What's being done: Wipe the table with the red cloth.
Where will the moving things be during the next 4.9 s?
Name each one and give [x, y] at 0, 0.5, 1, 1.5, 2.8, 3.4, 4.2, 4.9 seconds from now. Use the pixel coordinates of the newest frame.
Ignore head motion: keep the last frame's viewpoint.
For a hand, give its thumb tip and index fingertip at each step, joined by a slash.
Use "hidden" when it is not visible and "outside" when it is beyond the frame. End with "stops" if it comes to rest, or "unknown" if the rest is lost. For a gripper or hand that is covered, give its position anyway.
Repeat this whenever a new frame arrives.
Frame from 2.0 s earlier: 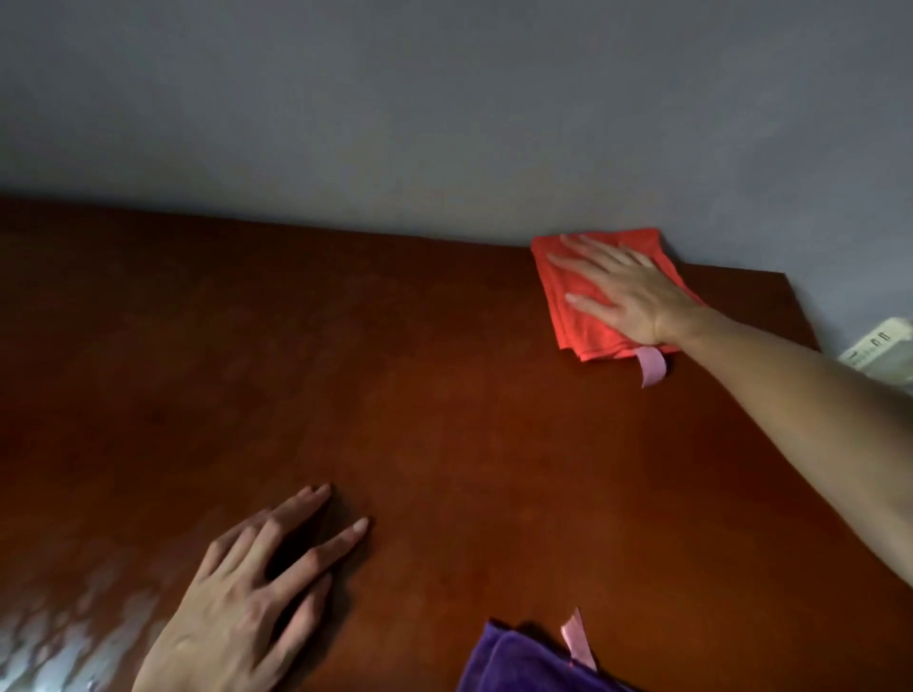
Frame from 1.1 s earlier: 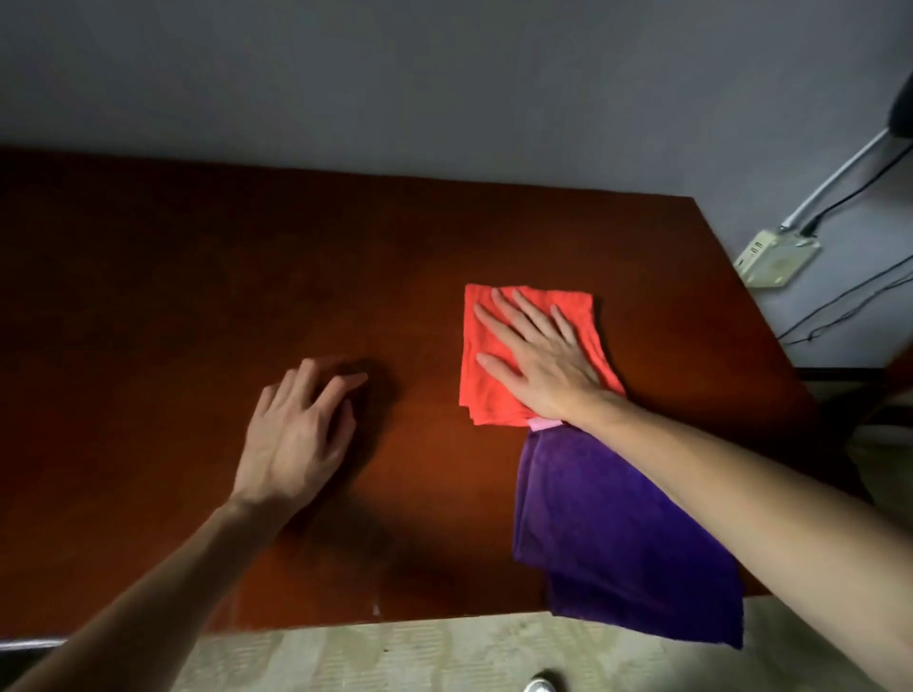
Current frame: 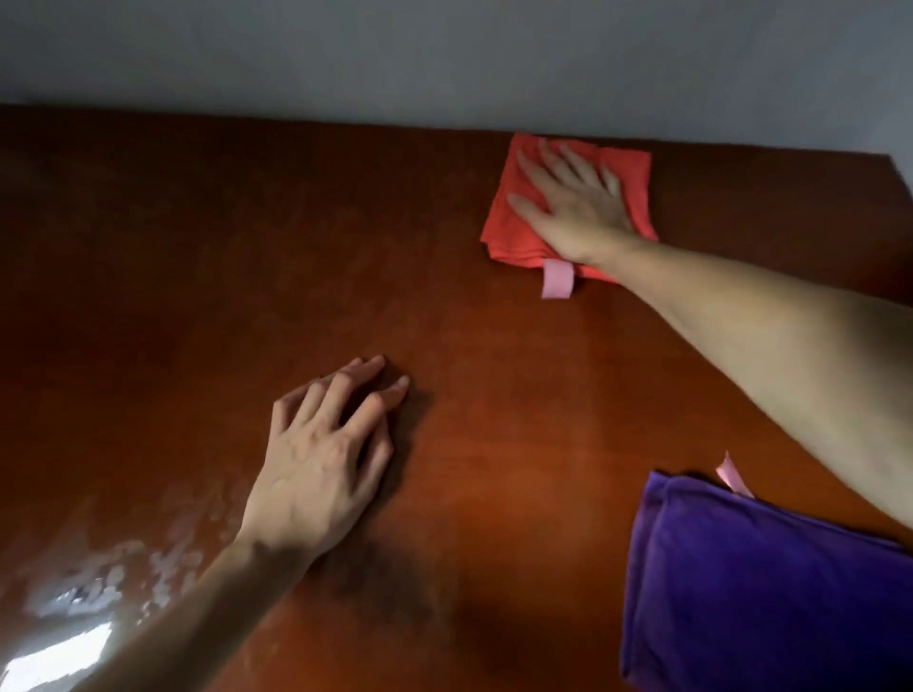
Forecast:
red cloth: [573, 208] [500, 615] [468, 415] [452, 167] [327, 409] [367, 161] [125, 604] [234, 229]
left hand: [388, 426]/[401, 388] [354, 423]/[367, 387] [272, 418]/[298, 370] [275, 407]/[303, 364] [114, 436]/[156, 386] [114, 427]/[158, 381] outside/[7, 399] outside/[6, 394]
right hand: [512, 198]/[519, 153] [416, 617]/[416, 510] [423, 436]/[387, 377] [406, 169]/[396, 132] [288, 424]/[257, 367] [318, 159]/[318, 124] [56, 608]/[65, 505] [190, 240]/[186, 201]

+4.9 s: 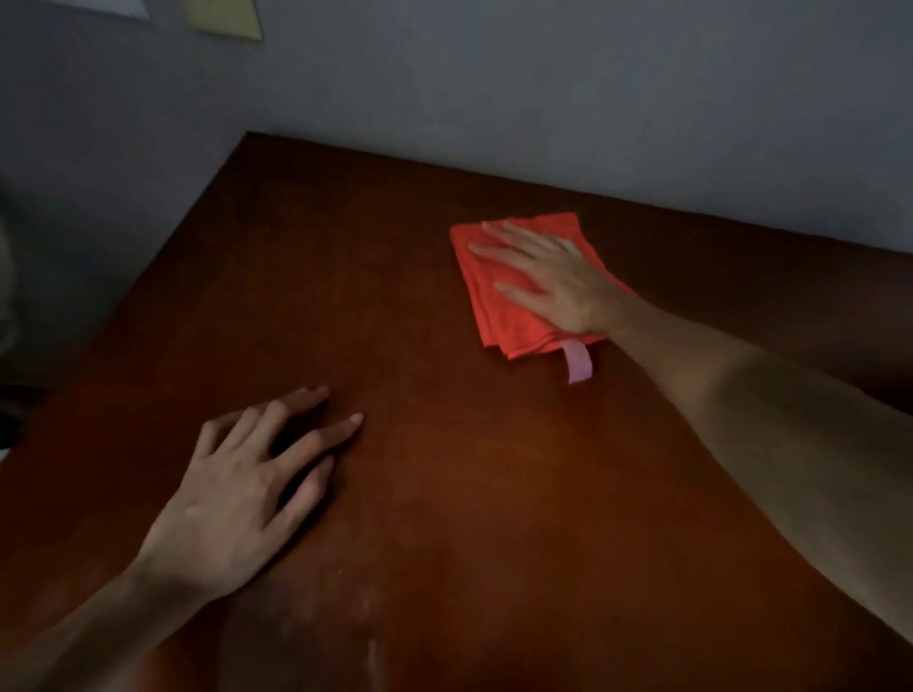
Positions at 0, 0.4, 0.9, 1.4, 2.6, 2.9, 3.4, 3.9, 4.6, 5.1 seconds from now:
red cloth: [534, 282] [547, 228] [447, 566] [419, 502] [386, 404] [235, 664] [325, 329] [352, 185] [166, 505] [171, 463]
left hand: [323, 465]/[354, 422] [325, 462]/[353, 419] [288, 460]/[309, 436] [197, 460]/[237, 408] [186, 438]/[229, 402] [134, 436]/[169, 398] [123, 429]/[167, 389] [126, 419]/[171, 382] [47, 432]/[56, 402] [15, 451]/[62, 410]
right hand: [498, 289]/[478, 250] [502, 210]/[511, 180] [369, 559]/[386, 466] [372, 519]/[334, 456] [314, 390]/[343, 328] [149, 679]/[166, 557] [280, 337]/[272, 287] [306, 182]/[307, 151] [68, 501]/[127, 410] [111, 477]/[109, 400]

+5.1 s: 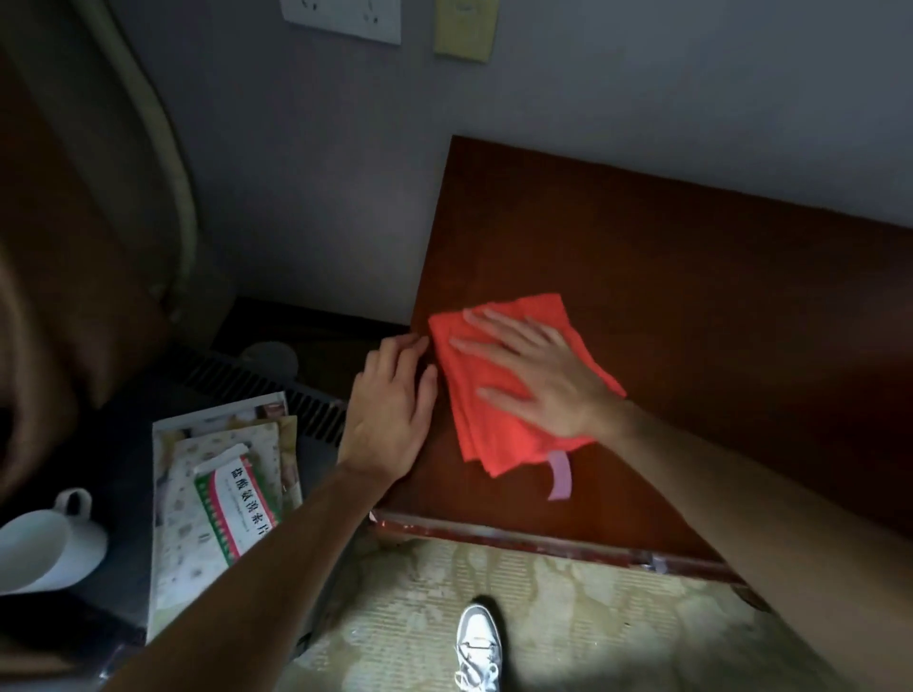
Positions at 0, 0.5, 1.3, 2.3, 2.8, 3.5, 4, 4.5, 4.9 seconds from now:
red cloth: [519, 381] [498, 186] [480, 450] [503, 272] [474, 427] [483, 298] [509, 160] [564, 257] [597, 459]
left hand: [432, 368]/[425, 345] [447, 372]/[439, 338] [367, 338]/[362, 333] [437, 363]/[483, 315] [397, 442]/[403, 428] [402, 327]/[401, 317] [488, 312]/[478, 284] [488, 321]/[477, 297] [509, 378]/[506, 357]
right hand: [480, 390]/[458, 338] [465, 181]/[457, 157] [426, 444]/[427, 382] [552, 369]/[558, 345] [448, 422]/[468, 386] [453, 324]/[437, 274] [484, 170]/[470, 144] [526, 253]/[531, 219] [555, 482]/[544, 409]

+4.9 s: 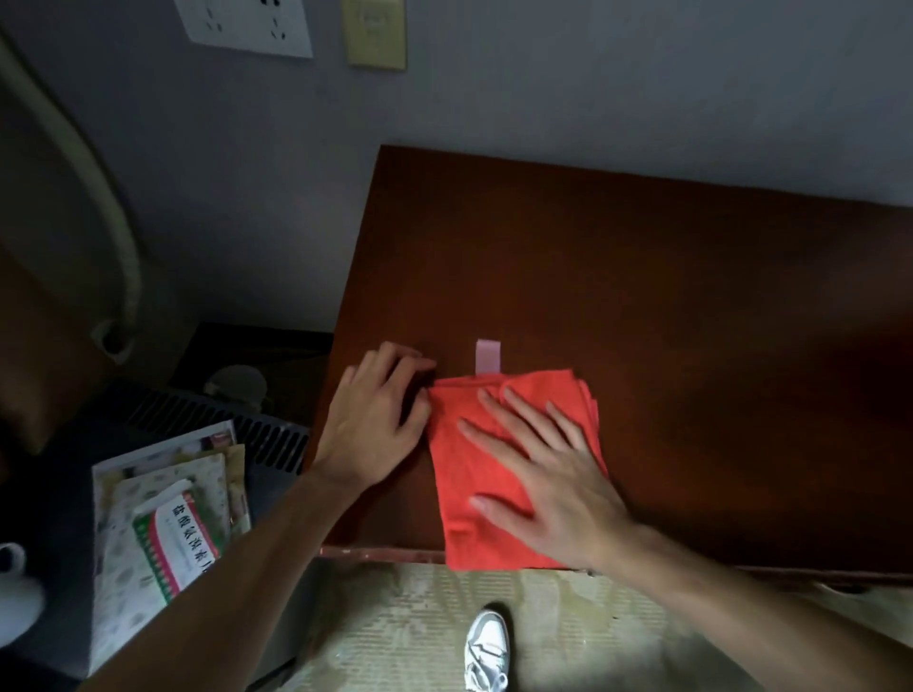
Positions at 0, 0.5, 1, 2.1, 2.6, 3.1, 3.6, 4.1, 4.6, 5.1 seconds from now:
red cloth: [518, 468] [510, 237] [533, 189] [605, 322] [592, 203] [667, 302] [756, 481] [711, 251] [726, 221] [879, 470]
left hand: [426, 392]/[427, 369] [445, 394]/[440, 357] [446, 393]/[442, 356] [561, 393]/[555, 353] [565, 407]/[566, 366] [572, 410]/[566, 373] [654, 411]/[630, 378] [672, 415]/[655, 376] [679, 413]/[663, 368] [683, 420]/[654, 377]
right hand: [475, 495]/[464, 421] [499, 256]/[478, 225] [501, 189]/[503, 162] [600, 339]/[568, 304] [578, 212]/[557, 185] [645, 303]/[632, 265] [742, 504]/[707, 448] [701, 260]/[674, 231] [700, 212]/[702, 189] [848, 472]/[834, 413]

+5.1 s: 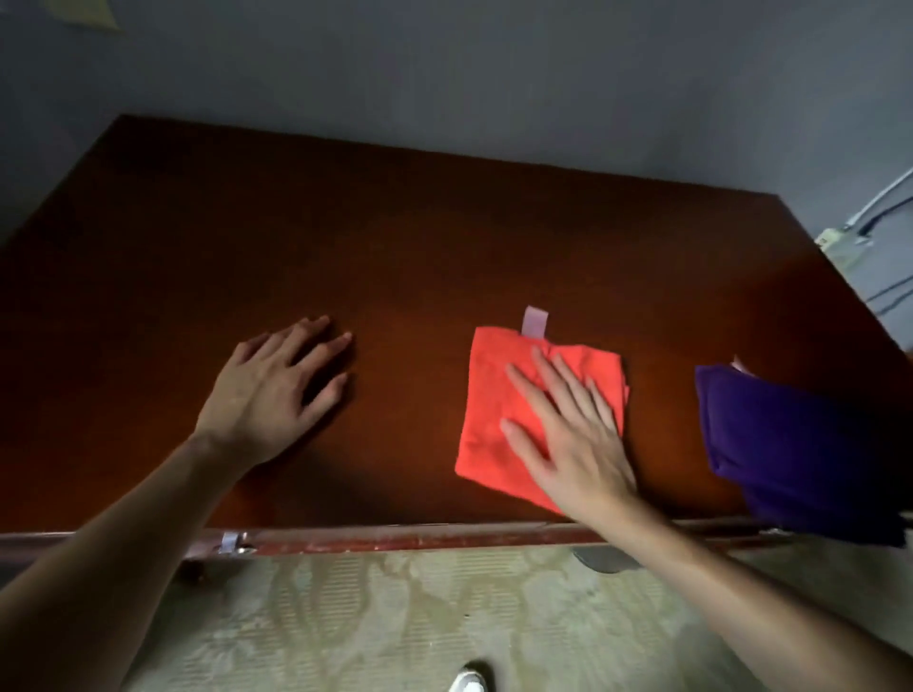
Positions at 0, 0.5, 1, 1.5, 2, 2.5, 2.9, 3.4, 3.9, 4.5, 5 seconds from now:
red cloth: [542, 417] [553, 374] [562, 212] [616, 294] [633, 437] [618, 264] [624, 206] [687, 255] [756, 328] [750, 223] [773, 228]
left hand: [343, 377]/[343, 339] [485, 341]/[472, 320] [512, 369]/[509, 338] [518, 367]/[513, 337] [544, 380]/[524, 363] [613, 351]/[607, 321] [612, 356]/[614, 319] [622, 349]/[621, 317] [718, 324]/[696, 314] [772, 313]/[754, 288] [772, 318]/[757, 290]
right hand: [509, 420]/[513, 363] [543, 392]/[513, 349] [550, 218]/[532, 196] [589, 287]/[600, 255] [604, 444]/[594, 386] [611, 277]/[587, 247] [618, 213]/[594, 194] [669, 247]/[666, 221] [743, 334]/[722, 295] [744, 222]/[723, 201] [761, 221]/[758, 199]

